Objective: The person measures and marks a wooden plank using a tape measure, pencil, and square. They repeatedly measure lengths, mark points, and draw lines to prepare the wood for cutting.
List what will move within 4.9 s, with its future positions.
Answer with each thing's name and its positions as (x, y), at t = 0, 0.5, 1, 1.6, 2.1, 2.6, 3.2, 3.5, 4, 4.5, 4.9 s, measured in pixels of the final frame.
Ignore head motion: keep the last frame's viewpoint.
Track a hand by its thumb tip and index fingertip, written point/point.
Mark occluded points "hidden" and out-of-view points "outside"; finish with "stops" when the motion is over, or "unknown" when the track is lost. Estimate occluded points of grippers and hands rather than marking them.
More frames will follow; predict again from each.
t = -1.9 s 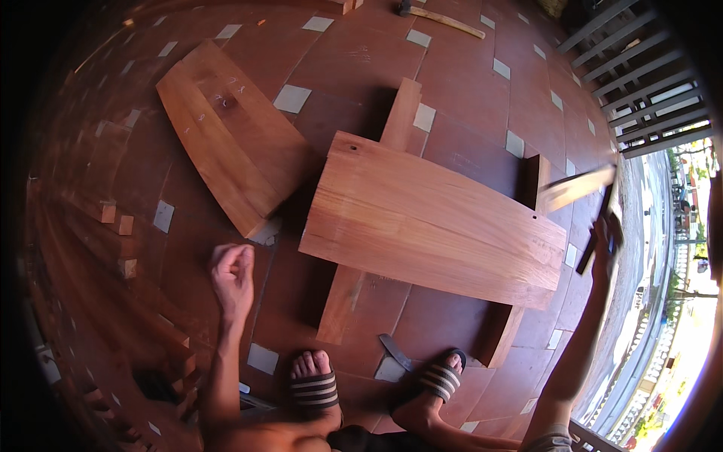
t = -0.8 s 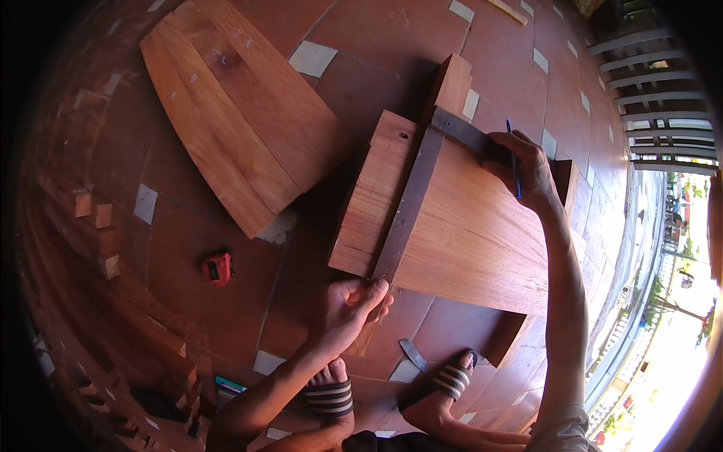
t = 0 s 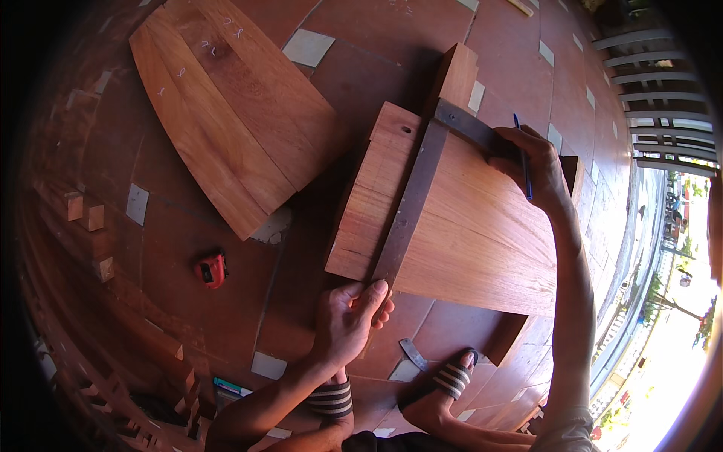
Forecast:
metal try square: (427, 156) (426, 157) (428, 156) (430, 149) (431, 150) (431, 147) (423, 171) (420, 181) (426, 161) (426, 157) (415, 188)
blue pen: (523, 156) (522, 156) (534, 152) (387, 219) (366, 238) (368, 220) (410, 122) (419, 98) (440, 61) (360, 237) (412, 116)
right hand: (493, 163)/(497, 131) (492, 163)/(496, 132) (506, 148)/(502, 117) (364, 271)/(372, 251) (357, 275)/(365, 257) (365, 254)/(378, 242) (395, 166)/(406, 149) (404, 137)/(418, 120) (416, 96)/(426, 83) (358, 273)/(365, 258) (399, 159)/(408, 141)

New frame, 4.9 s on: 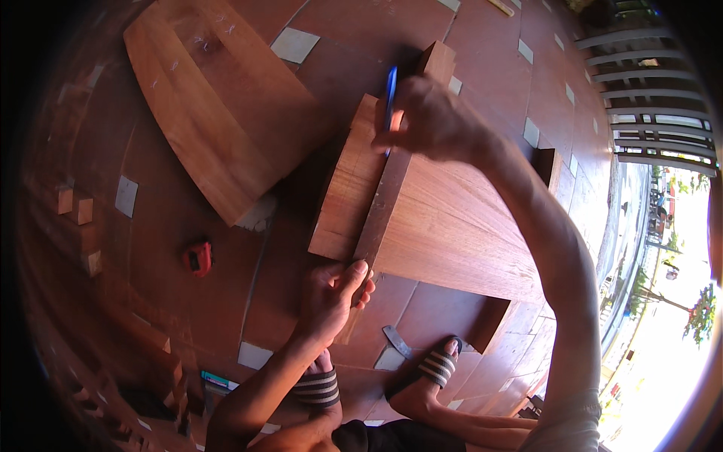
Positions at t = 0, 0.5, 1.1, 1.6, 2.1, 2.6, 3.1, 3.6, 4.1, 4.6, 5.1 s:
metal try square: (393, 175) (404, 144) (556, 118) (580, 279) (549, 303) (551, 311) stops
blue pen: (390, 107) (491, 105) hidden hidden hidden (491, 172) (459, 184) stops
red tape measure: (198, 259) (198, 259) (198, 259) (199, 251) (279, 245) (438, 161) (383, 145) (377, 143) stops
left hand: (364, 262)/(371, 280) (363, 263)/(370, 279) (244, 261)/(233, 251) (205, 251)/(196, 236) (284, 236)/(267, 192) (406, 155)/(425, 124) (333, 129)/(332, 123) stops
right hand: (377, 147)/(386, 130) (443, 101)/(444, 88) (606, 168)/(603, 155) (560, 311)/(557, 313) (554, 318)/(560, 316) (448, 169)/(458, 152) (428, 174)/(433, 169) (421, 171)/(428, 166) stops

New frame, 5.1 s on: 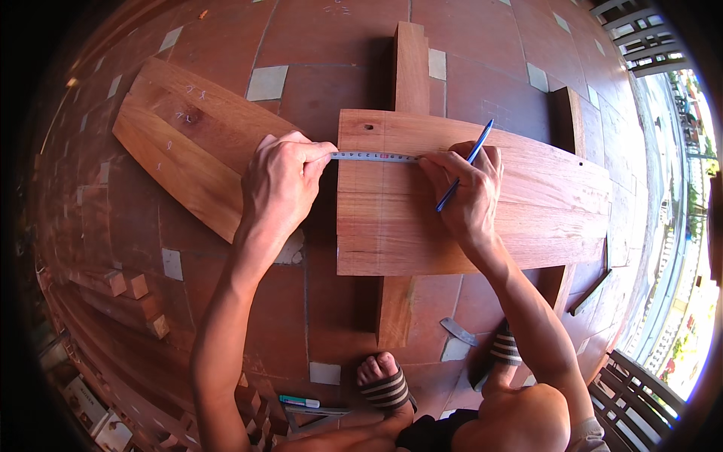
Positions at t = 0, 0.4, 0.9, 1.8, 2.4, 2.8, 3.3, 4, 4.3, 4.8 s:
blue pen: (465, 165) (464, 165) (611, 181) (608, 209) (610, 213) (607, 212) (618, 208) (620, 208) (617, 211) (610, 216)
red tape measure: (364, 156) (364, 155) (466, 150) (522, 189) (522, 192) (530, 192) (483, 186) (470, 186) (487, 187) (523, 195)
left hand: (322, 154)/(327, 146) (323, 154)/(326, 145) (300, 151)/(301, 141) (261, 177)/(255, 177) (252, 177)/(243, 179) (282, 180)/(277, 180) (333, 177)/(327, 172) (338, 183)/(333, 179) (335, 178)/(332, 172) (256, 182)/(250, 181)
right hand: (427, 163)/(432, 155) (427, 163)/(433, 155) (587, 173)/(587, 171) (599, 206)/(598, 201) (597, 208)/(599, 202) (599, 211)/(596, 204) (604, 207)/(604, 205) (609, 205)/(604, 203) (603, 212)/(598, 207) (596, 208)/(598, 202)

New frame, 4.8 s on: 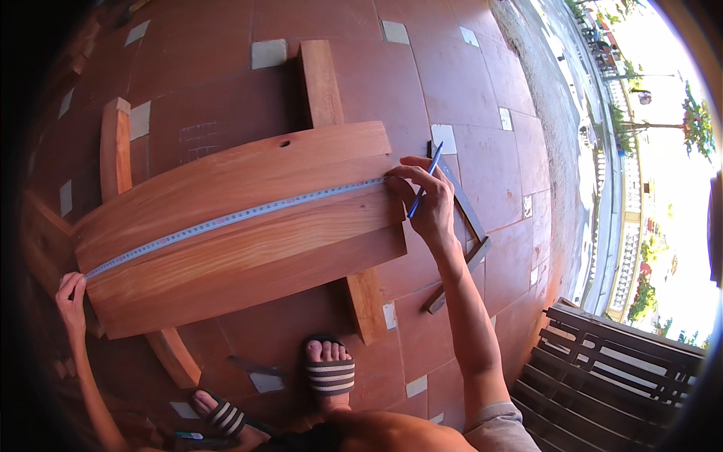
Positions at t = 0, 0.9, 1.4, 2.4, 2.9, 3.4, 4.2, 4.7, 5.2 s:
blue pen: (425, 181) (449, 175) (314, 348) (281, 372) (274, 212) (260, 211) (270, 209) (263, 210) (259, 218)
red tape measure: (232, 218) (192, 225) (173, 232) (179, 229) (181, 224) (187, 224) (174, 230) (176, 228) (187, 225)
left hand: (79, 278)/(79, 278) (92, 269)/(91, 265) (96, 265)/(95, 261) (95, 264)/(94, 261) (92, 268)/(91, 263) (92, 270)/(90, 264) (94, 267)/(92, 262) (91, 270)/(90, 265) (90, 272)/(89, 266)
right hand: (396, 177)/(395, 169) (417, 170)/(424, 152) (305, 352)/(294, 344) (268, 358)/(252, 353) (238, 216)/(238, 211) (224, 220)/(226, 215) (238, 216)/(236, 214) (231, 217)/(230, 214) (226, 224)/(226, 221)

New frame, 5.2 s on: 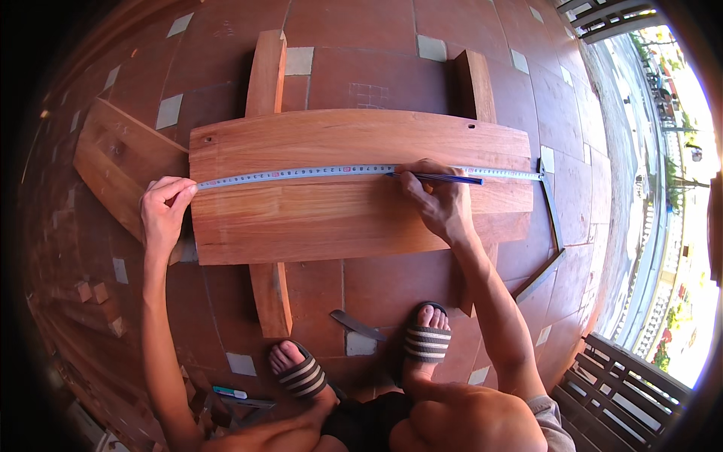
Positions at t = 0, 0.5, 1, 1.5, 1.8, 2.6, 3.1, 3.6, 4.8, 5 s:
blue pen: (438, 177) (437, 178) (545, 190) (507, 185) (444, 184) (448, 188) (454, 184) (454, 195) (457, 191) (482, 204)
red tape measure: (333, 171) (332, 170) (366, 167) (332, 163) (302, 170) (294, 172) (292, 171) (292, 172) (295, 173) (311, 172)
right hand: (404, 175)/(400, 173) (404, 173)/(399, 172) (532, 174)/(537, 163) (487, 174)/(488, 166) (427, 170)/(427, 163) (430, 171)/(433, 163) (435, 171)/(435, 163) (436, 177)/(433, 166) (442, 175)/(436, 161) (454, 164)/(449, 144)

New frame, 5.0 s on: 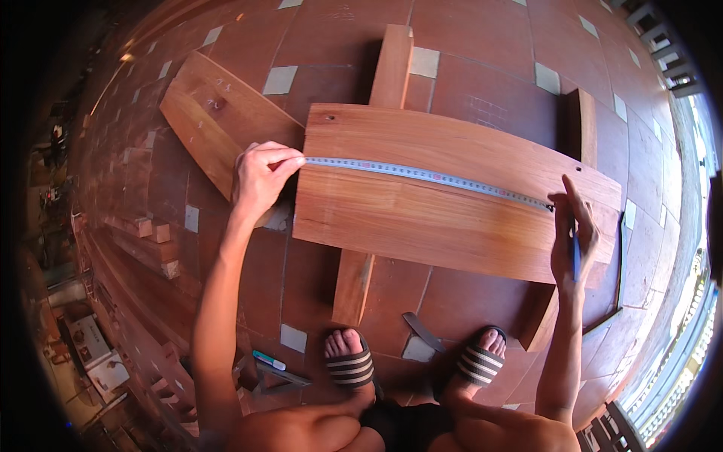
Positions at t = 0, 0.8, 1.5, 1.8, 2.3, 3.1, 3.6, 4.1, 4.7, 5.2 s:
blue pen: (575, 246) (550, 227) (548, 228) (548, 228) (535, 224) (534, 222) (536, 303) (537, 297) (661, 341) (520, 192)
red tape measure: (424, 175) (411, 178) (412, 182) (411, 181) (418, 182) (420, 181) (423, 159) (425, 155) (435, 162) (378, 153)
left hand: (300, 160)/(298, 154) (286, 162)/(287, 156) (282, 162)/(280, 157) (282, 162)/(280, 158) (282, 163)/(281, 157) (285, 162)/(284, 157) (288, 157)/(287, 153) (289, 156)/(286, 151) (317, 151)/(315, 146) (293, 147)/(292, 143)
right hand: (559, 202)/(558, 181) (525, 217)/(522, 204) (522, 214)/(519, 202) (522, 214)/(519, 202) (507, 210)/(504, 198) (508, 209)/(506, 198) (522, 278)/(521, 276) (527, 269)/(517, 283) (640, 300)/(633, 281) (500, 176)/(503, 161)

